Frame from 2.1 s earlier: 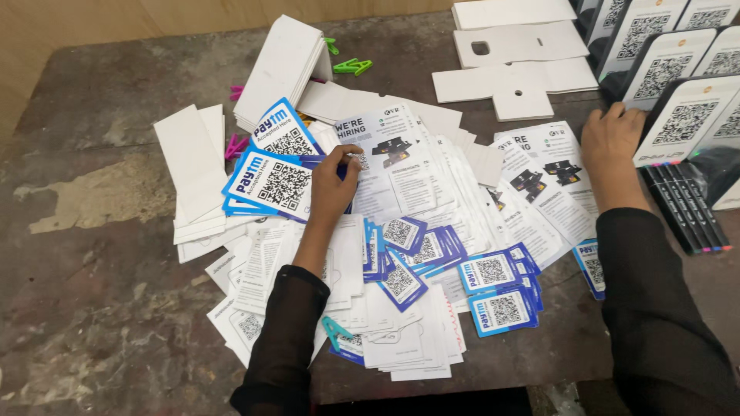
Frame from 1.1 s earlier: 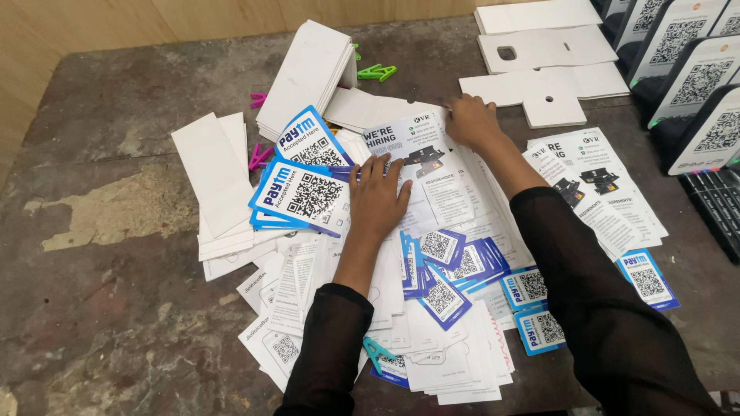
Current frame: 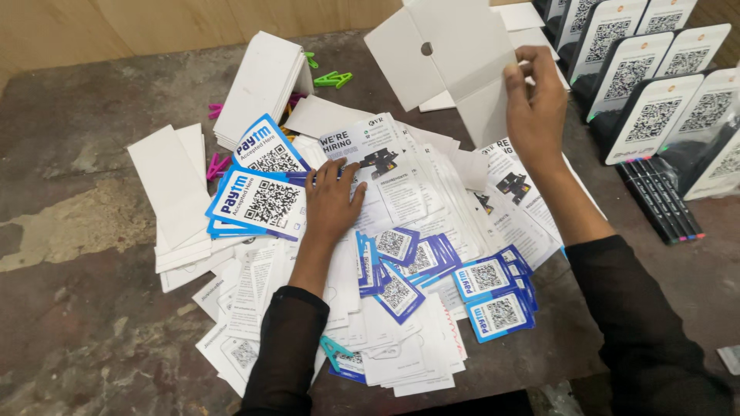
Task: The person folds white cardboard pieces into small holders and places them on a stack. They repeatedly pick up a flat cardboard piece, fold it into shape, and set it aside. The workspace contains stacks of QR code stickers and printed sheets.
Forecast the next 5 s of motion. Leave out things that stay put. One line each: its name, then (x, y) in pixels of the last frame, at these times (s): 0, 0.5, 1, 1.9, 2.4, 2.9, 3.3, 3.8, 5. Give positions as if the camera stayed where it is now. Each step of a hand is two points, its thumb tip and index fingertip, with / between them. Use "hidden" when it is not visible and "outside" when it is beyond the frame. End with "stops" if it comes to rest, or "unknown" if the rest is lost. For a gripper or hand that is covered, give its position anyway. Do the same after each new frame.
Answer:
white die-cut cardboard piece with round hole: (462, 58) (448, 153) (452, 153) (462, 138) (466, 139) (437, 157) (446, 185) (492, 176) (471, 149)
white die-cut cardboard piece with round hole: (324, 117) (324, 117) (324, 117) (333, 123) (335, 119) (326, 86) (420, 112) (389, 168) (465, 146)
left hand: (363, 186)/(356, 166) (376, 133)/(400, 148) (403, 151)/(409, 133) (416, 135)/(414, 119) (424, 144)/(427, 130) (314, 74)/(308, 61) (406, 102)/(424, 85) (502, 159)/(482, 153) (443, 144)/(469, 129)
right hand: (511, 69)/(515, 64) (484, 167)/(482, 163) (483, 169)/(481, 159) (488, 169)/(488, 158) (492, 168)/(492, 157) (495, 172)/(499, 169) (514, 170)/(501, 165) (504, 172)/(510, 169) (524, 156)/(544, 152)

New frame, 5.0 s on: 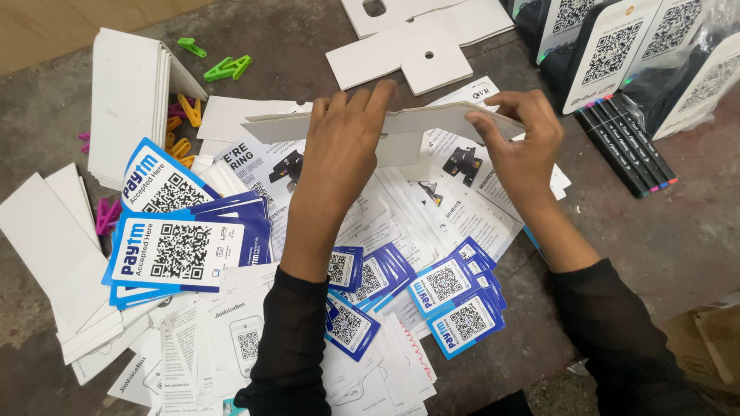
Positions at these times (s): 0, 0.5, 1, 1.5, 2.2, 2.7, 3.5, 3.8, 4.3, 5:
white die-cut cardboard piece with round hole: (398, 124) (396, 107) (406, 104) (403, 111) (399, 114) (383, 65) (427, 46) (424, 15) (420, 44) (416, 40)
white die-cut cardboard piece with round hole: (391, 119) (392, 97) (405, 95) (400, 104) (396, 108) (383, 61) (427, 43) (424, 12) (420, 42) (416, 37)
left hand: (359, 126)/(388, 99) (367, 108)/(382, 91) (389, 98)/(393, 90) (385, 108)/(389, 98) (381, 106)/(385, 94) (353, 81)/(349, 58) (376, 96)/(350, 60) (348, 97)/(333, 72) (352, 101)/(344, 82) (359, 114)/(354, 92)
right hand: (467, 116)/(491, 106) (473, 112)/(488, 102) (494, 102)/(506, 94) (488, 108)/(501, 100) (477, 107)/(491, 91) (418, 167)/(420, 140) (437, 138)/(433, 86) (445, 86)/(436, 32) (452, 102)/(432, 59) (450, 93)/(434, 48)

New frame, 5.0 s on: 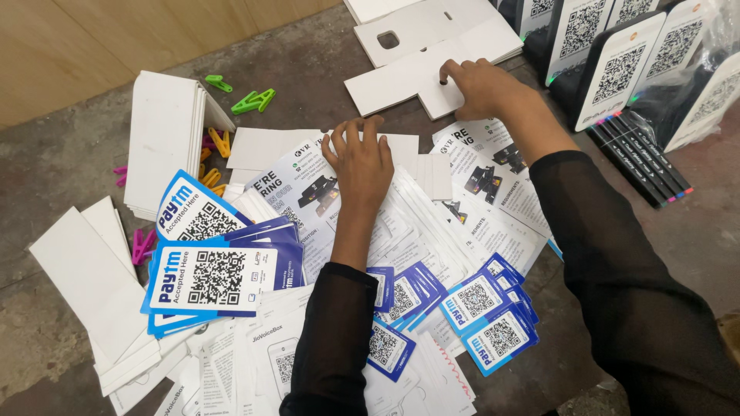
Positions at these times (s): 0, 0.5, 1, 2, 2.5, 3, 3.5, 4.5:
bunch of white rectangular cardboard strips: (90, 285) (90, 285) (90, 285) (90, 285) (90, 285) (90, 285) (81, 280) (82, 273)
bunch of large Paytm QR stickers: (210, 278) (210, 278) (210, 278) (210, 278) (210, 278) (207, 266) (207, 260) (205, 254)
left hand: (383, 139)/(378, 120) (396, 150)/(389, 130) (394, 154)/(390, 142) (328, 233)/(322, 218) (290, 240)/(285, 229) (163, 265)/(149, 257) (132, 303)/(82, 313) (146, 294)/(113, 298)
right hand: (464, 117)/(447, 78) (490, 104)/(513, 105) (515, 107)/(522, 99) (512, 102)/(518, 89) (463, 93)/(482, 104) (245, 277)/(255, 271) (195, 330)/(169, 303) (196, 322)/(171, 302)

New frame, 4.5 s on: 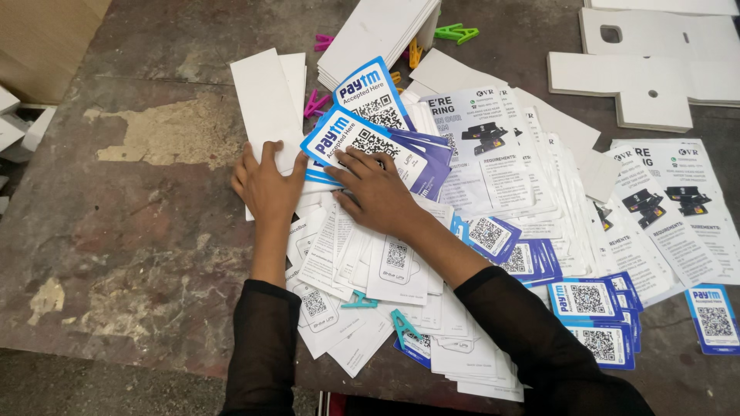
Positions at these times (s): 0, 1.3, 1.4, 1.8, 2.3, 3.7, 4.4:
bunch of white rectangular cardboard strips: (268, 118) (280, 122) (281, 123) (278, 120) (287, 73) (598, 126) (619, 142)
bunch of large Paytm QR stickers: (365, 148) (382, 144) (382, 144) (383, 144) (386, 146) (380, 158) (380, 158)
left hand: (304, 157)/(280, 148) (303, 171)/(276, 147) (303, 169)/(273, 149) (296, 164)/(255, 147) (300, 151)/(264, 141) (535, 221)/(539, 193) (534, 219)/(541, 194)
right hand: (338, 196)/(327, 170) (377, 171)/(370, 162) (377, 172)/(370, 164) (379, 172)/(371, 163) (376, 170)/(367, 162) (513, 219)/(565, 164) (513, 218)/(595, 161)

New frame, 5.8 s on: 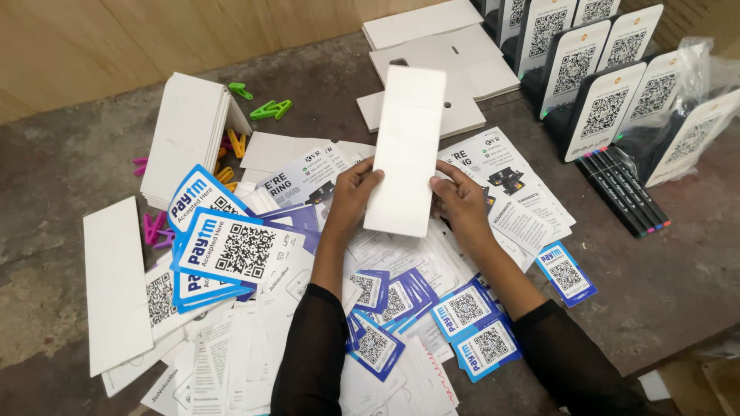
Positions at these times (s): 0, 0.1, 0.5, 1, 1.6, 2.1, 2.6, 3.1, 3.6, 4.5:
bunch of white rectangular cardboard strips: (406, 150) (408, 162) (419, 97) (420, 24) (418, 11) (419, 11) (417, 20) (417, 29) stops
pile of white printed instruction leaflets: (249, 352) (249, 352) (249, 352) (249, 352) (249, 352) (249, 352) (249, 352) (249, 352) (249, 352) (264, 329)
left hand: (381, 175)/(388, 159) (385, 177)/(392, 164) (340, 149)/(366, 150) (390, 169)/(386, 181) (391, 176)/(386, 185) (393, 179)/(386, 190) (394, 181)/(386, 193) (392, 179)/(386, 188) (388, 169)/(382, 177) (333, 355)/(317, 309)
right hand: (435, 183)/(429, 170) (428, 184)/(419, 177) (439, 117)/(435, 121) (418, 42)/(419, 47) (414, 32)/(449, 32) (414, 35)/(448, 31) (421, 38)/(426, 39) (406, 21)/(430, 22) (394, 231)/(396, 179) outside/(344, 378)

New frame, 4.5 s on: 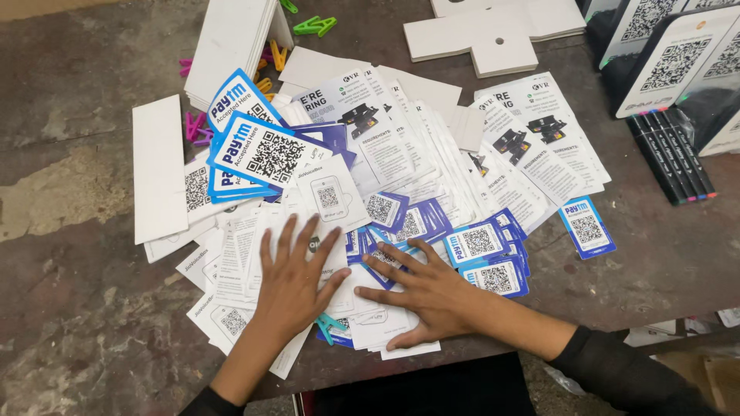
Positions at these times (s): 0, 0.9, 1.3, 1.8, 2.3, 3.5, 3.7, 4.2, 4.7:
white rectangular cardboard strip: (160, 169) (160, 169) (151, 176) (148, 181) (126, 168) (474, 60) (508, 13) outside outside
pile of white printed instruction leaflets: (287, 243) (298, 221) (292, 222) (286, 219) stops
left hand: (349, 270)/(339, 227) (248, 188)/(236, 173) (184, 206)/(130, 190) (186, 213)/(102, 210) (131, 209)/(81, 207) (373, 38)/(393, 37) (385, 42)/(379, 34) (404, 42)/(392, 43) (409, 47)/(393, 46)
right hand: (390, 353)/(358, 293) (320, 246)/(341, 230) (301, 218)/(312, 213) (300, 216)/(312, 213) (302, 214)/(314, 212) (489, 72)/(486, 39) (497, 36)/(494, 8) outside outside

